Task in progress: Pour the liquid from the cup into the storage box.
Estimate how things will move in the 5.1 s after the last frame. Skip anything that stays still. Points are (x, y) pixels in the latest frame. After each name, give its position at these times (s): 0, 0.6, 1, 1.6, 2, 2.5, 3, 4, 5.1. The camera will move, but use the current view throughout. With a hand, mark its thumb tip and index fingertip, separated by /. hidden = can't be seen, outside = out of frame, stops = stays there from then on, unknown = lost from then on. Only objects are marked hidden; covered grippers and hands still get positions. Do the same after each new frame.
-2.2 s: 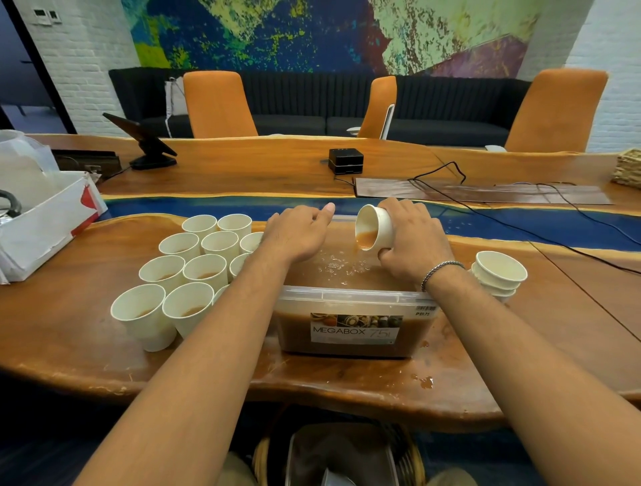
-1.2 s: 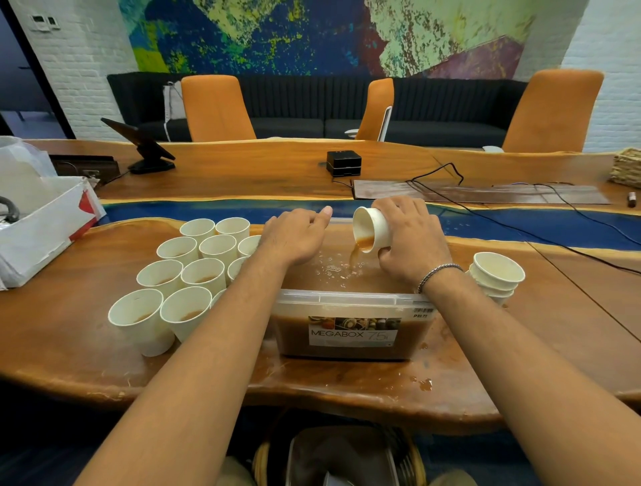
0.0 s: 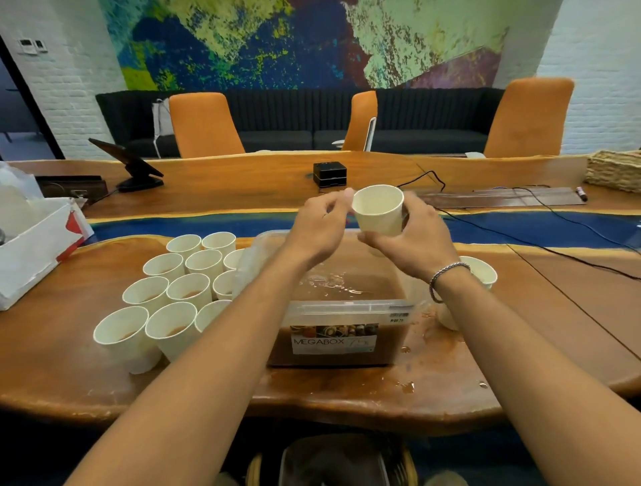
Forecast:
white paper cup: (379, 210) (483, 233) (472, 269) stops
white paper cup: (233, 261) (233, 261) (233, 261) (233, 261) (242, 260) (246, 241) (286, 178) (356, 221) (349, 233)
left hand: (349, 188)/(365, 197) (473, 206)/(475, 202) (461, 216)/(458, 235) (255, 185)/(259, 202) (242, 245)/(247, 251) (237, 216)/(243, 226) (264, 157)/(270, 162) (304, 221)/(308, 223) (301, 230)/(305, 225)
right hand: (357, 235)/(386, 194) (470, 242)/(491, 209) (440, 250)/(470, 212) (263, 203)/(271, 196) (244, 224)/(249, 228) (263, 219)/(266, 224) (276, 199)/(291, 174) (340, 246)/(358, 205) (345, 262)/(355, 218)

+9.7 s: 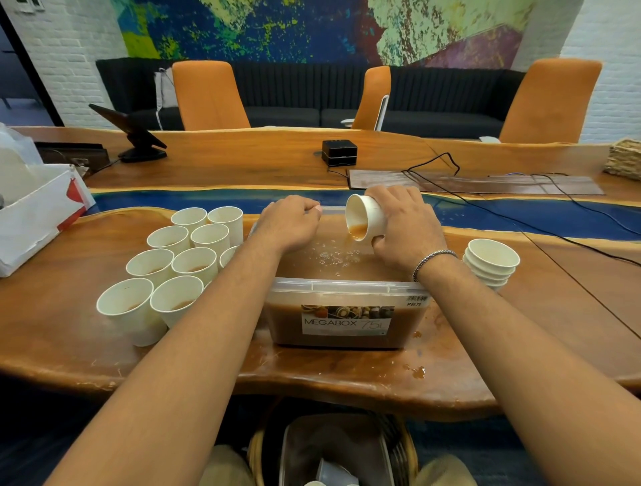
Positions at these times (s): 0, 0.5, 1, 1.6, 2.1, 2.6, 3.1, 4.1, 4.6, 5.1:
white paper cup: (365, 218) (363, 219) (365, 208) (425, 175) (526, 208) (494, 249) stops
white paper cup: (226, 256) (226, 256) (226, 256) (226, 256) (226, 256) (226, 256) (226, 256) (250, 230) (288, 162) (356, 173)
left hand: (318, 204)/(319, 202) (318, 202)/(320, 207) (319, 202)/(321, 205) (403, 150)/(414, 148) (512, 183)/(515, 176) (476, 191)/(463, 172) (232, 205)/(239, 211) (242, 199)/(249, 209) (270, 128)/(274, 137) (323, 108)/(331, 142)
right hand: (371, 239)/(367, 193) (370, 238)/(364, 191) (370, 233)/(362, 185) (392, 197)/(426, 160) (493, 224)/(525, 184) (457, 216)/(464, 184) (241, 199)/(251, 191) (262, 196)/(267, 200) (277, 182)/(297, 159) (334, 190)/(355, 157)

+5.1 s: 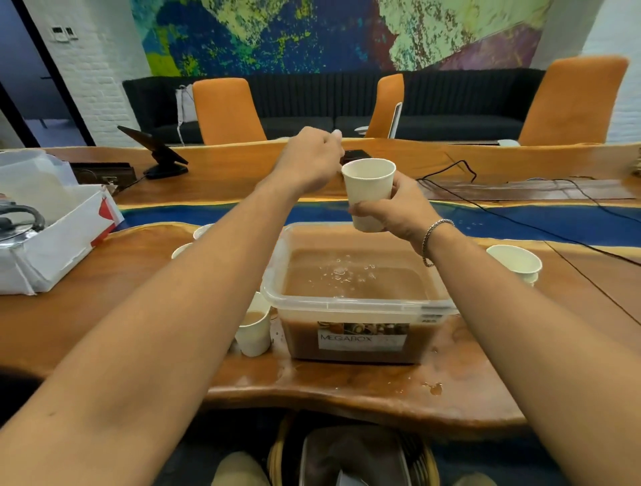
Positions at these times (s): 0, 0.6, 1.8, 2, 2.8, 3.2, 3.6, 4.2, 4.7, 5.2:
white paper cup: (369, 191) (388, 216) (382, 226) stops
left hand: (336, 131)/(344, 162) (332, 216)/(325, 242) (331, 218)/(333, 219) (330, 218)/(330, 227) (333, 220)/(331, 225) (333, 219)/(331, 225) (331, 218)/(330, 227) (334, 218)/(331, 228) (332, 217)/(327, 234) (333, 217)/(331, 225)
right hand: (348, 208)/(367, 175) (372, 242)/(390, 200) (381, 256)/(392, 214) (381, 255)/(392, 212) (383, 256)/(393, 212) (383, 256)/(392, 210) (384, 257)/(392, 210) (385, 256)/(390, 209) (386, 256)/(390, 210) (389, 252)/(390, 207)

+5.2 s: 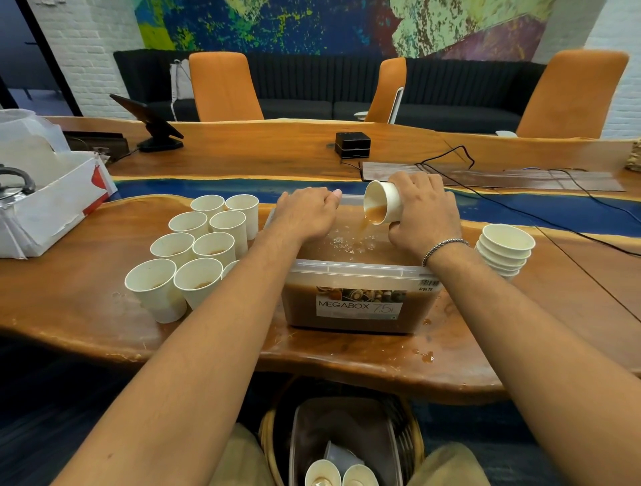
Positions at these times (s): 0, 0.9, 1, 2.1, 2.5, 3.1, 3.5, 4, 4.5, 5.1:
white paper cup: (383, 202) (383, 193) (374, 200) (527, 198) (509, 235) stops
white paper cup: (228, 268) (228, 268) (228, 268) (228, 268) (228, 268) (228, 268) (228, 268) (237, 257) (242, 220) (282, 127)
left hand: (335, 187)/(332, 197) (336, 185)/(331, 205) (337, 186)/(333, 204) (519, 173)/(524, 186) (500, 172)/(497, 184) (254, 185)/(253, 199) (247, 254)/(250, 257) (246, 226)/(252, 235) (240, 194)/(247, 204) (269, 107)/(276, 117)
right hand: (389, 225)/(392, 180) (389, 219)/(387, 170) (384, 222)/(386, 180) (513, 209)/(541, 177) (495, 206)/(524, 170) (252, 184)/(263, 173) (234, 208)/(244, 200) (250, 205)/(257, 199) (270, 189)/(270, 193) (271, 168)/(294, 137)

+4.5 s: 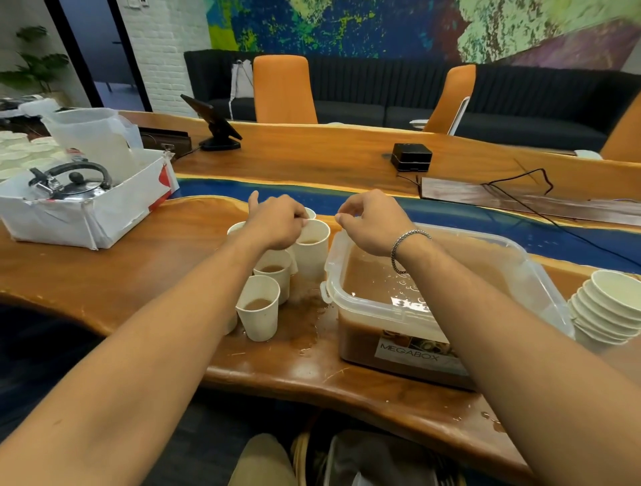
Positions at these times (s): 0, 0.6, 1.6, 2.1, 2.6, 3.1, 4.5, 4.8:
white paper cup: (311, 248) (379, 163) (490, 233) (481, 241) (476, 247) (476, 248) stops
left hand: (302, 211)/(307, 221) (350, 126)/(354, 137) (405, 218)/(405, 217) (405, 221)/(407, 217) (406, 220)/(408, 218) (406, 221)/(408, 218) (409, 224)/(410, 217) (410, 225)/(411, 218)
right hand: (337, 211)/(335, 214) (347, 194)/(373, 160) (452, 256)/(477, 210) (454, 265)/(472, 222) (455, 272)/(470, 225) stops

